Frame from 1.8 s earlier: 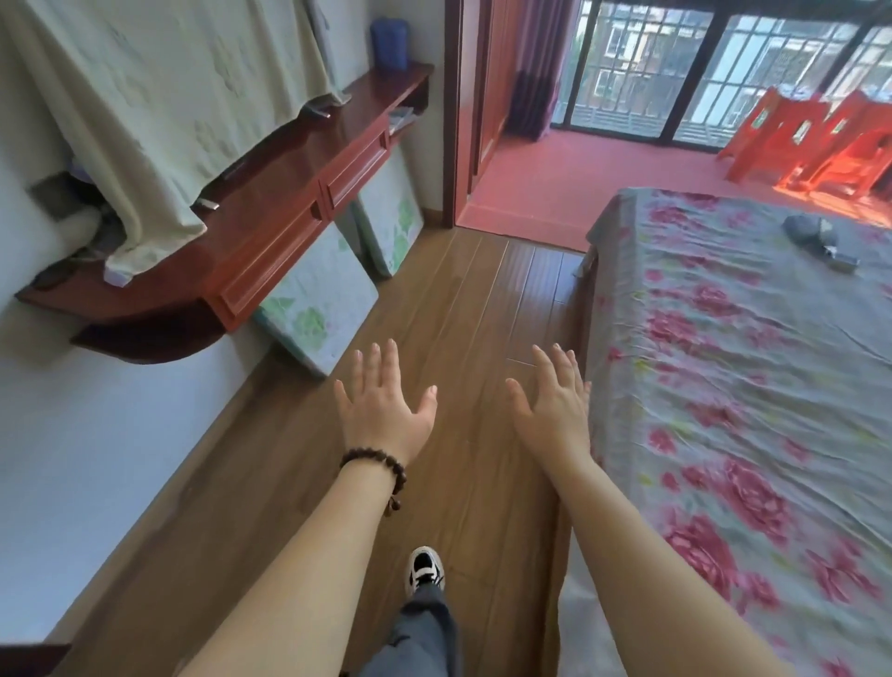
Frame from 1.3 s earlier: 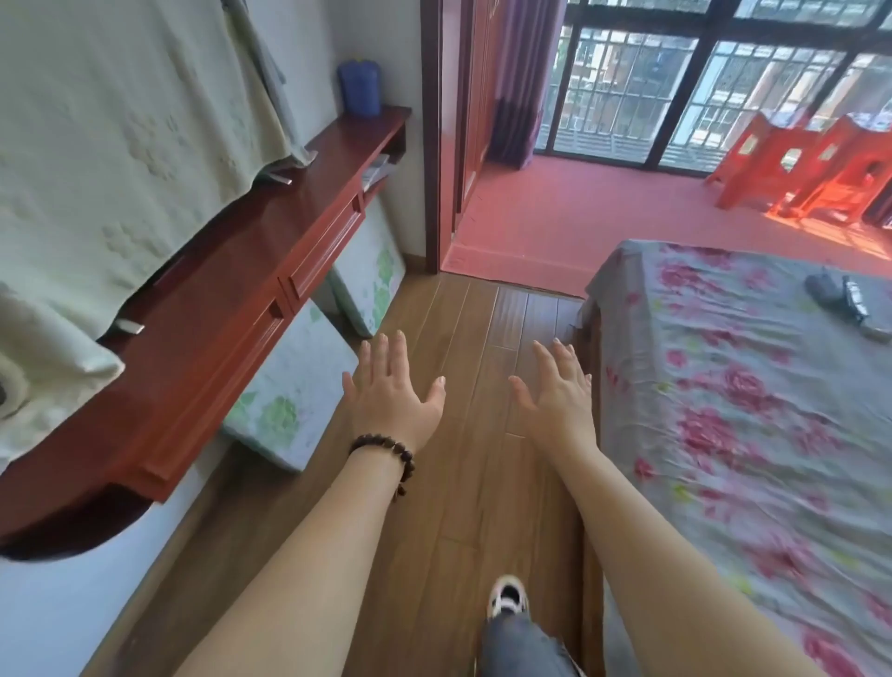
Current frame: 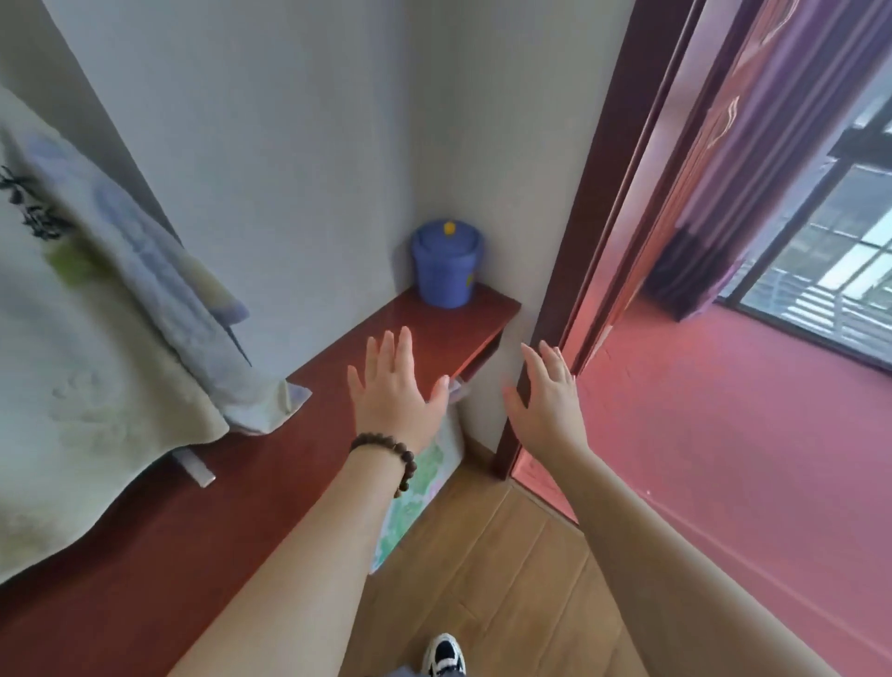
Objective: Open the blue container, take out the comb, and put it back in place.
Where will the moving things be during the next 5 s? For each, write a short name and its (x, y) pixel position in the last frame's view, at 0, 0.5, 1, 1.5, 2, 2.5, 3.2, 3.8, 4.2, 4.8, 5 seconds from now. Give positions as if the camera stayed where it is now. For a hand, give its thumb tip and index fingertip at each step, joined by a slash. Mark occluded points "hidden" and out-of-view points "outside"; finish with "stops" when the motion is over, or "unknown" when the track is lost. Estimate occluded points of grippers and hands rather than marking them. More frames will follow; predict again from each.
blue lid with yellow knob: (449, 236) (449, 236) (455, 231) (428, 218) (407, 315) (414, 322) stops
cream comb: hidden hidden hidden (447, 252) (447, 252) (447, 252) (442, 228) (437, 204) (373, 303) (366, 382) (377, 379)
left hand: (440, 374)/(400, 326) (449, 270)/(418, 245) (456, 234)/(437, 223) (418, 218)/(409, 215) (398, 314)/(393, 317) (441, 232)/(435, 226) (460, 249)/(457, 257) (437, 197)/(433, 195) (364, 294)/(365, 287) (351, 364)/(344, 376) (368, 351)/(344, 347)
right hand: (506, 379)/(526, 342) (482, 261)/(497, 234) (461, 257)/(474, 226) stops

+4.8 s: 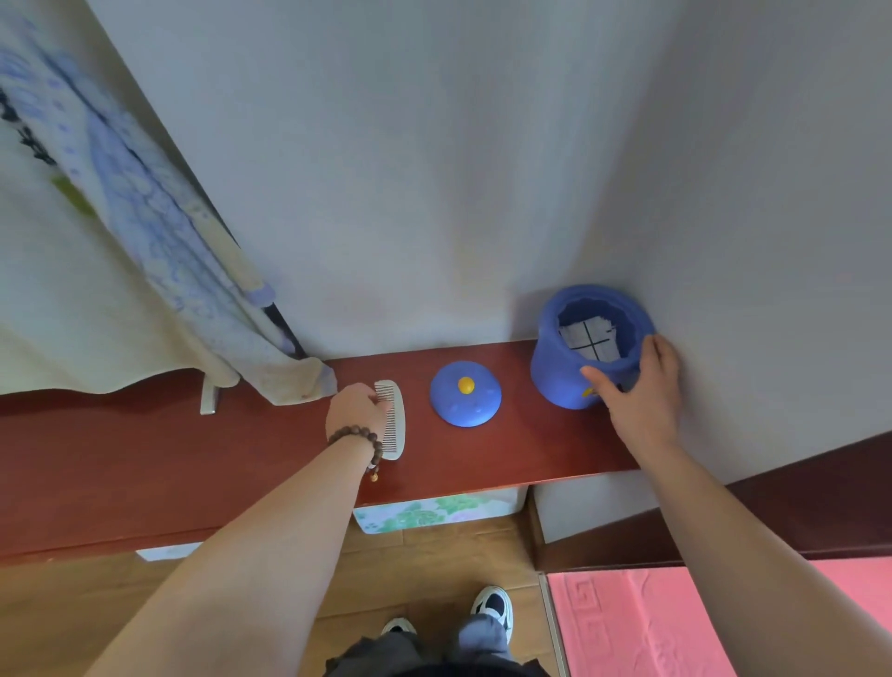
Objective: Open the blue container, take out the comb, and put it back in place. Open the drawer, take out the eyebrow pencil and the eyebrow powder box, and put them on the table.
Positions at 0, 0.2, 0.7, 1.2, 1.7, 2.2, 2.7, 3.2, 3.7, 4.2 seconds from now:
blue lid with yellow knob: (466, 394) (466, 394) (471, 394) (605, 308) (611, 326) (600, 322) (600, 322) hidden hidden hidden
left hand: (382, 394)/(372, 399) (405, 394)/(389, 371) (463, 390)/(463, 374) (597, 299)/(596, 285) (606, 312)/(602, 305) (515, 338)/(503, 301) (256, 450)/(244, 416) (67, 568)/(58, 530) outside outside
right hand: (587, 370)/(649, 336) (588, 369)/(648, 336) (587, 370)/(645, 336) (582, 371)/(643, 336) (584, 367)/(647, 330) (577, 362)/(632, 327) (339, 475)/(362, 433) (167, 544)/(192, 499) (28, 559)/(59, 511) outside

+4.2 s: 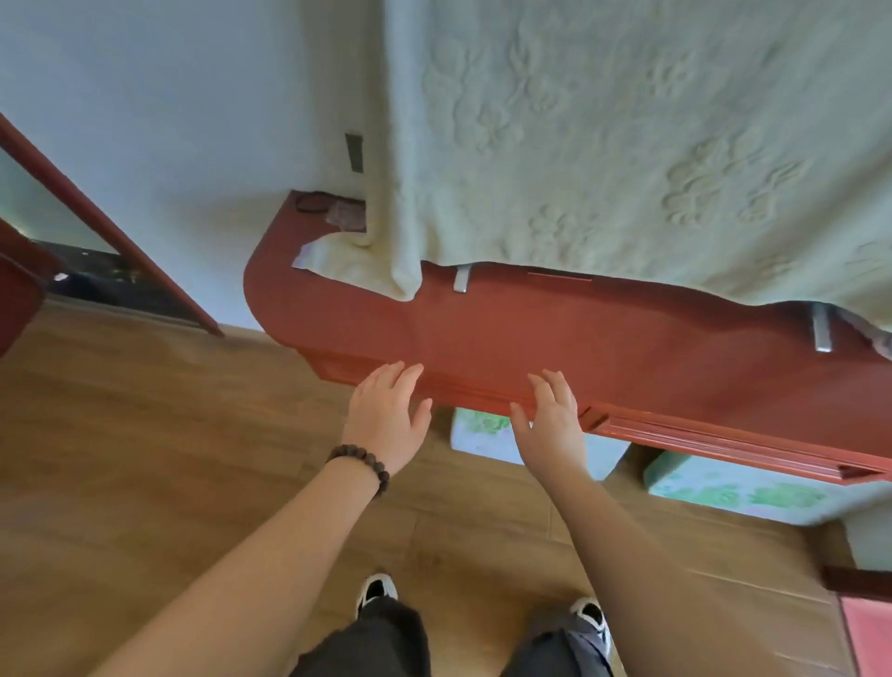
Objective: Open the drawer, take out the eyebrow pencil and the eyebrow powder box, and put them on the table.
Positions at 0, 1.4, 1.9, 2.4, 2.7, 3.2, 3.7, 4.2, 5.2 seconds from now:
red wooden drawer: (453, 395) (440, 418) (421, 489) (414, 513) stops
thin silver eyebrow pencil: hidden hidden (401, 407) (401, 407) (401, 407) (401, 407) (396, 402) (396, 387) (467, 302)
dark brown makeup pen: hidden hidden (389, 423) (389, 423) (389, 423) (398, 406) (408, 411) (418, 396) (493, 311)
left hand: (425, 395)/(416, 363) (349, 400)/(377, 421) (323, 476)/(355, 484) (319, 499)/(352, 513) (374, 526)/(386, 523) (406, 424)/(384, 412) (387, 429)/(384, 425) (383, 425)/(382, 413) (462, 320)/(457, 314)
right hand: (518, 401)/(531, 374) (517, 435)/(491, 440) (508, 511)/(485, 511) (502, 538)/(476, 537) (441, 541)/(426, 553) (407, 426)/(429, 417) (428, 439)/(432, 432) (428, 419)/(435, 414) (488, 326)/(502, 327)

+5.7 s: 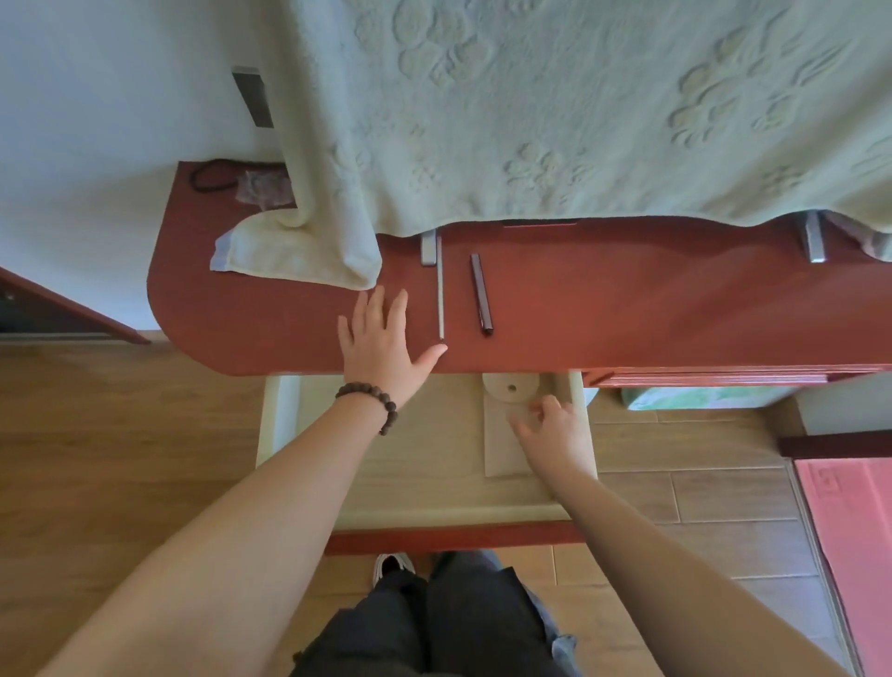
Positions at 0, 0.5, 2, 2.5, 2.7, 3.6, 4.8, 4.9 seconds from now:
red wooden drawer: (453, 536) (453, 536) (453, 536) (453, 536) (430, 535) (431, 415) (409, 378) (409, 378)
cream snap pouch: (509, 423) (495, 424) (535, 288) stops
left hand: (441, 342)/(399, 294) (445, 347)/(395, 294) (436, 346)/(395, 294) (405, 545)/(383, 483) (402, 588)/(371, 518) (404, 427)/(300, 430) (563, 479)/(528, 408) (611, 474)/(576, 406)
right hand: (514, 412)/(531, 411) (494, 429)/(529, 413) (547, 317)/(568, 294) (460, 557)/(475, 500) (463, 583)/(477, 518) (440, 427)/(536, 421) (629, 489)/(669, 451) (674, 484)/(709, 445)

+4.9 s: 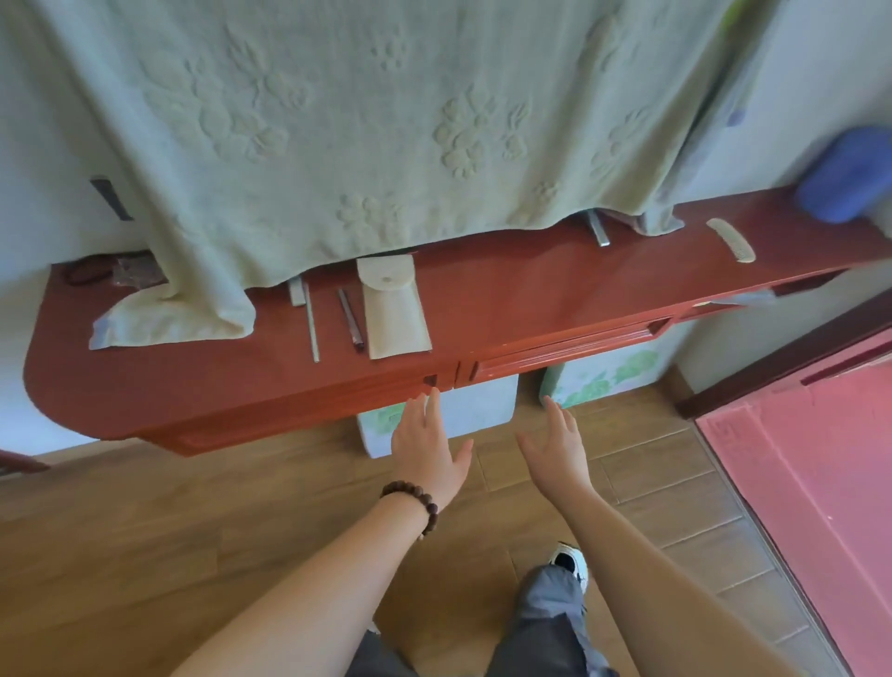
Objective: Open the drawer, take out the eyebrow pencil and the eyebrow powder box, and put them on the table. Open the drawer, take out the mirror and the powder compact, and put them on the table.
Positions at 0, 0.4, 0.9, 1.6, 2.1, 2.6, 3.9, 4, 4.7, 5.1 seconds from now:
red wooden drawer: (569, 350) (569, 350) (569, 350) (572, 352) (604, 402) (637, 464) (650, 460) stops
yellow hand mirror: hidden hidden hidden hidden (540, 354) (540, 354) (551, 395) (557, 393) (510, 291) (479, 279)
round white powder compact: hidden hidden hidden hidden (590, 358) (590, 358) (608, 412) (608, 405) (588, 290) (549, 280)
left hand: (470, 432)/(433, 385) (575, 394)/(536, 364) (536, 373)/(535, 373) (531, 358)/(522, 364) (554, 429)/(550, 425) (578, 496)/(578, 482) (534, 423)/(525, 421) (544, 419)/(533, 416) (516, 329)/(502, 328) (484, 302)/(470, 309)
right hand: (522, 428)/(544, 391) (616, 381)/(620, 353) (618, 352)/(605, 353) (611, 350)/(608, 346) (643, 402)/(631, 392) (676, 458)/(661, 442) (616, 426)/(601, 394) (614, 420)/(600, 385) (588, 302)/(583, 262) (549, 289)/(541, 250)

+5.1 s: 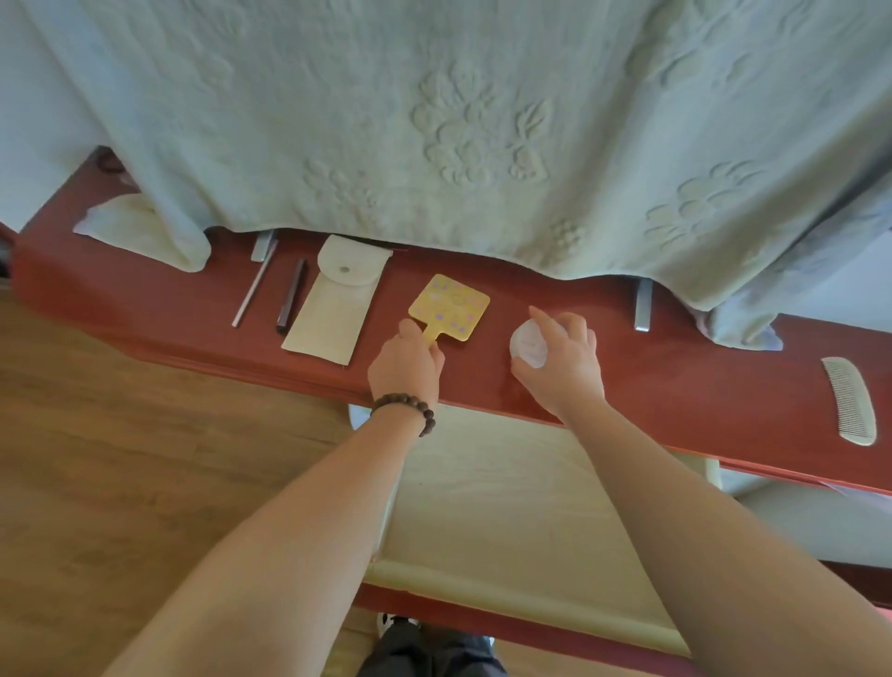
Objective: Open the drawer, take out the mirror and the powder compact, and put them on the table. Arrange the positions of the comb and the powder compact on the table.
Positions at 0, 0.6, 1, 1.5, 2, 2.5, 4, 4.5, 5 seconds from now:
cream comb: (850, 401) (850, 401) (850, 401) (850, 401) (850, 401) (850, 401) (850, 401) (835, 399) (689, 399)
red wooden drawer: (530, 631) (530, 631) (530, 631) (538, 578) (547, 477) (542, 443) (507, 433) stops
left hand: (432, 339)/(413, 340) (462, 373)/(429, 352) (479, 630)/(451, 526) (479, 576)/(460, 500) (491, 521)/(431, 460) (511, 475)/(427, 423) (694, 424)/(675, 365) (694, 426)/(667, 371) (618, 402)/(610, 351)
right hand: (518, 357)/(535, 305) (523, 388)/(576, 330) (536, 625)/(611, 566) (542, 592)/(630, 574) (563, 484)/(645, 469) (573, 469)/(670, 471) (869, 459)/(879, 432) (825, 429)/(840, 396) (688, 437)/(697, 394)

